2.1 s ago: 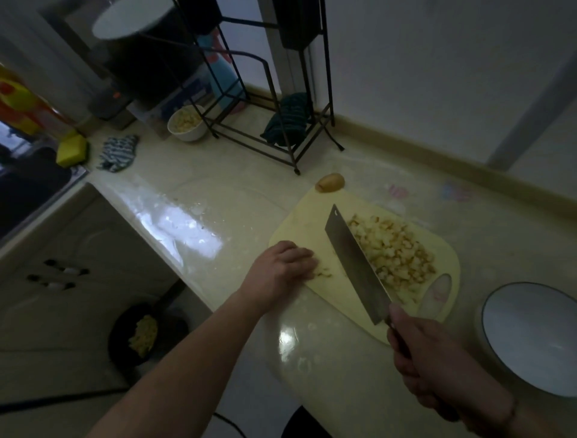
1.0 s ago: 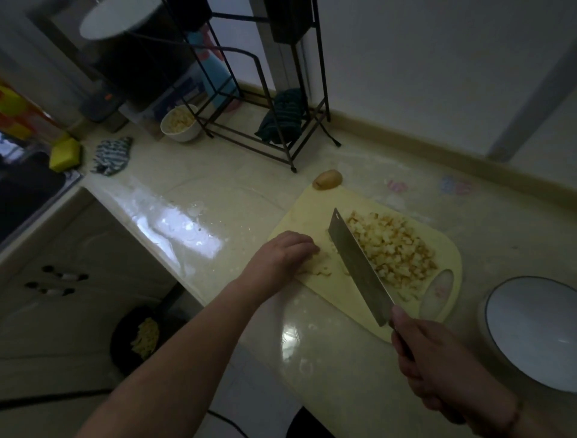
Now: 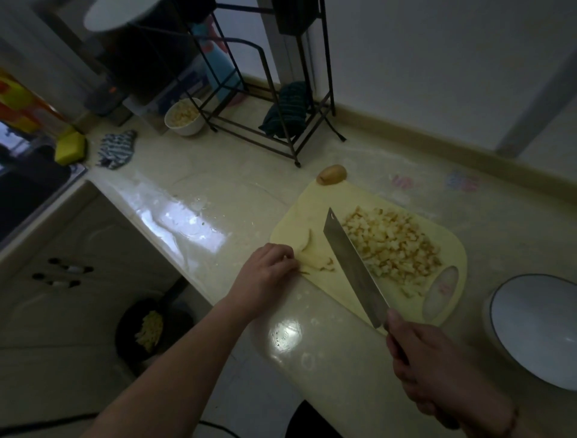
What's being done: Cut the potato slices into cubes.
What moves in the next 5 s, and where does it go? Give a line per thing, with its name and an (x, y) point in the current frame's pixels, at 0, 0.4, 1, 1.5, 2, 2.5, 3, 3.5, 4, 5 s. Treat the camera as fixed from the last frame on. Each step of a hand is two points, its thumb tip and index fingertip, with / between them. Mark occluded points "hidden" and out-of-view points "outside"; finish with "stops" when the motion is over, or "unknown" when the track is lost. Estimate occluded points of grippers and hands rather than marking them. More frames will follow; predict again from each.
steel cleaver with dark handle: (362, 281) (362, 283) (369, 283) (370, 282) (346, 267) (333, 266) (342, 263) (336, 263) stops
bunch of potato strips: (312, 259) (316, 258) (320, 256) (318, 257) (309, 250) (311, 248) (319, 245) hidden hidden hidden
left hand: (292, 266)/(296, 263) (308, 261)/(305, 255) (319, 237)/(324, 234) (321, 270)/(318, 244) (315, 261)/(300, 236) (322, 257)/(302, 236) (325, 255)/(308, 230) (320, 255)/(323, 247) (322, 253)/(325, 247) (317, 253)/(317, 250)
right hand: (383, 306)/(399, 353) (384, 309)/(397, 356) (391, 312)/(404, 360) (392, 312)/(402, 360) (366, 297)/(376, 339) (350, 292)/(369, 331) (360, 288)/(375, 331) (350, 288)/(366, 331) (348, 284)/(362, 326) (355, 283)/(376, 324)

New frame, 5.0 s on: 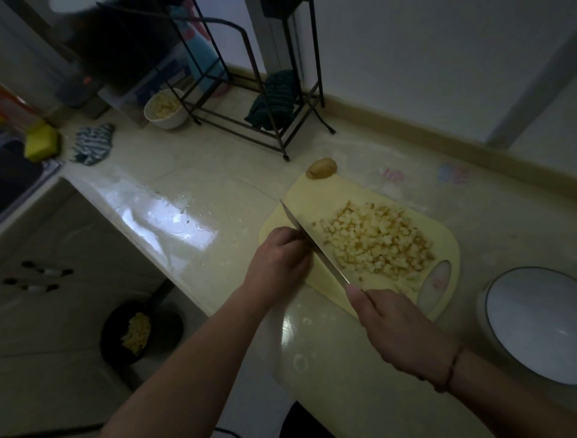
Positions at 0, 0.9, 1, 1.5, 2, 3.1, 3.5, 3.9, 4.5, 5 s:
steel cleaver with dark handle: (325, 257) (324, 252) (319, 253) (320, 262) (322, 250) (328, 256) (326, 251) (337, 247) (329, 267) (336, 257)
right hand: (348, 281)/(371, 323) (346, 274)/(365, 316) (343, 277)/(364, 321) (343, 286)/(366, 326) (345, 269)/(361, 309) (349, 284)/(367, 325) (348, 278)/(367, 318) (358, 270)/(373, 311) (352, 299)/(375, 340) (360, 278)/(373, 323)

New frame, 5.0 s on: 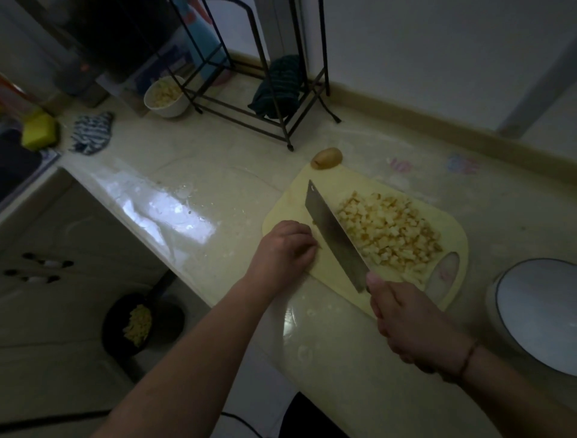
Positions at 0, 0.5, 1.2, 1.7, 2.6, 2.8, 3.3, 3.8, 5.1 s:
steel cleaver with dark handle: (343, 248) (331, 258) (337, 253) (329, 259) (320, 256) (347, 257) (365, 258) (380, 279) (372, 265)
left hand: (314, 243)/(313, 242) (309, 247)/(311, 243) (311, 248)/(310, 246) (304, 250)/(302, 248) (305, 250)/(307, 245) (306, 249)/(303, 249) (324, 237)/(330, 229) (327, 239)/(333, 236) (338, 161)/(346, 145)
right hand: (368, 270)/(379, 314) (356, 290)/(377, 332) (364, 276)/(377, 318) (355, 290)/(376, 333) (340, 282)/(361, 324) (371, 286)/(385, 330) (391, 280)/(404, 326) (393, 321)/(410, 315) (382, 313)/(391, 339)

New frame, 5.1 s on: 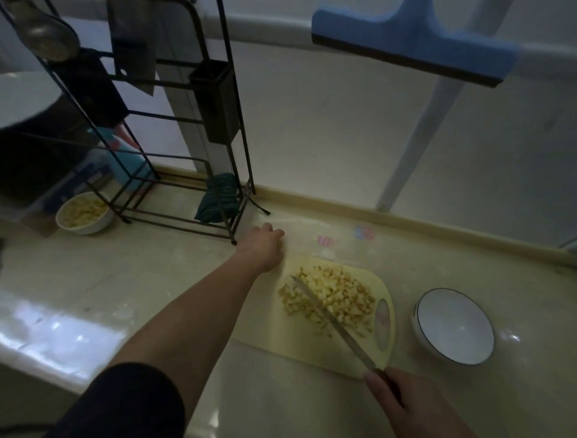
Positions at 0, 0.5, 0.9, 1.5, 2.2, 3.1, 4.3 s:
steel cleaver with dark handle: (343, 332) (306, 327) (311, 322) (272, 306) (278, 291) (277, 294) (277, 303)
brown-skinned potato piece: hidden (258, 251) (258, 288) (262, 300) (269, 295) stops
left hand: (280, 247)/(281, 232) (266, 250)/(261, 242) (269, 287)/(257, 275) (258, 307)/(262, 288) (268, 300)/(270, 288) (268, 295)/(272, 287) (263, 296)/(266, 289)
right hand: (368, 371)/(373, 389) (333, 344)/(337, 386) (339, 337)/(342, 375) (276, 331)/(281, 371) (290, 313)/(300, 347) (287, 315)/(298, 353) (291, 328)/(306, 369)

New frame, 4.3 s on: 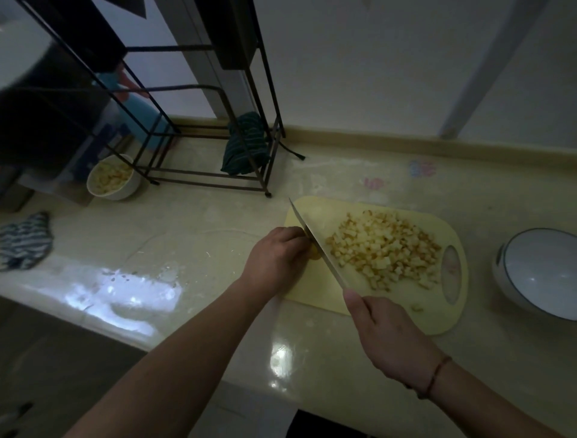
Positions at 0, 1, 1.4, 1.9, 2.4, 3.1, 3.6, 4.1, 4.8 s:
steel cleaver with dark handle: (327, 258) (317, 250) (318, 255) (320, 255) (312, 251) (310, 253) (308, 252) (307, 249) (318, 248)
left hand: (307, 251)/(309, 243) (300, 251)/(305, 246) (301, 250)/(307, 246) (300, 252)/(305, 248) (297, 251)/(300, 251) (296, 251)/(300, 249) (296, 251)/(300, 249) (296, 252)/(301, 250) (300, 241)/(303, 235)
right hand: (346, 286)/(368, 330) (335, 276)/(352, 319) (335, 283)/(355, 326) (338, 278)/(354, 318) (330, 278)/(347, 318) (327, 278)/(343, 317) (326, 277)/(343, 318) (323, 269)/(340, 309) (334, 271)/(348, 308)

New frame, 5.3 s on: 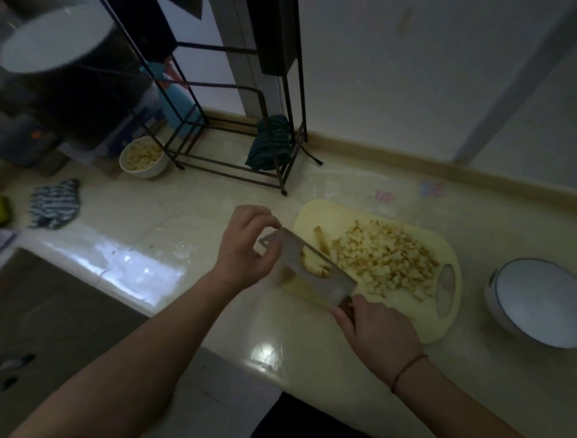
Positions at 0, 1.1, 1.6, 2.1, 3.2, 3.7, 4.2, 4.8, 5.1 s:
steel cleaver with dark handle: (320, 274) (357, 338) (345, 282) (343, 269) (335, 277) (329, 275) (319, 273) (318, 267) (321, 266)
brown-skinned potato piece: (314, 262) (309, 261) (302, 260) hidden (304, 272) (311, 264) hidden hidden hidden
left hand: (278, 230)/(276, 223) (312, 272)/(307, 246) (312, 259)/(291, 241) (318, 252)/(310, 240) (309, 288)/(310, 255) (317, 270)/(307, 253) (309, 267)/(308, 260) stops
right hand: (331, 303)/(353, 320) (383, 368)/(407, 369) (365, 307)/(376, 346) (364, 301)/(374, 335) (350, 306)/(357, 345) (344, 301)/(353, 341) (334, 304)/(344, 340) (330, 288)/(345, 329) (336, 287)/(348, 329)

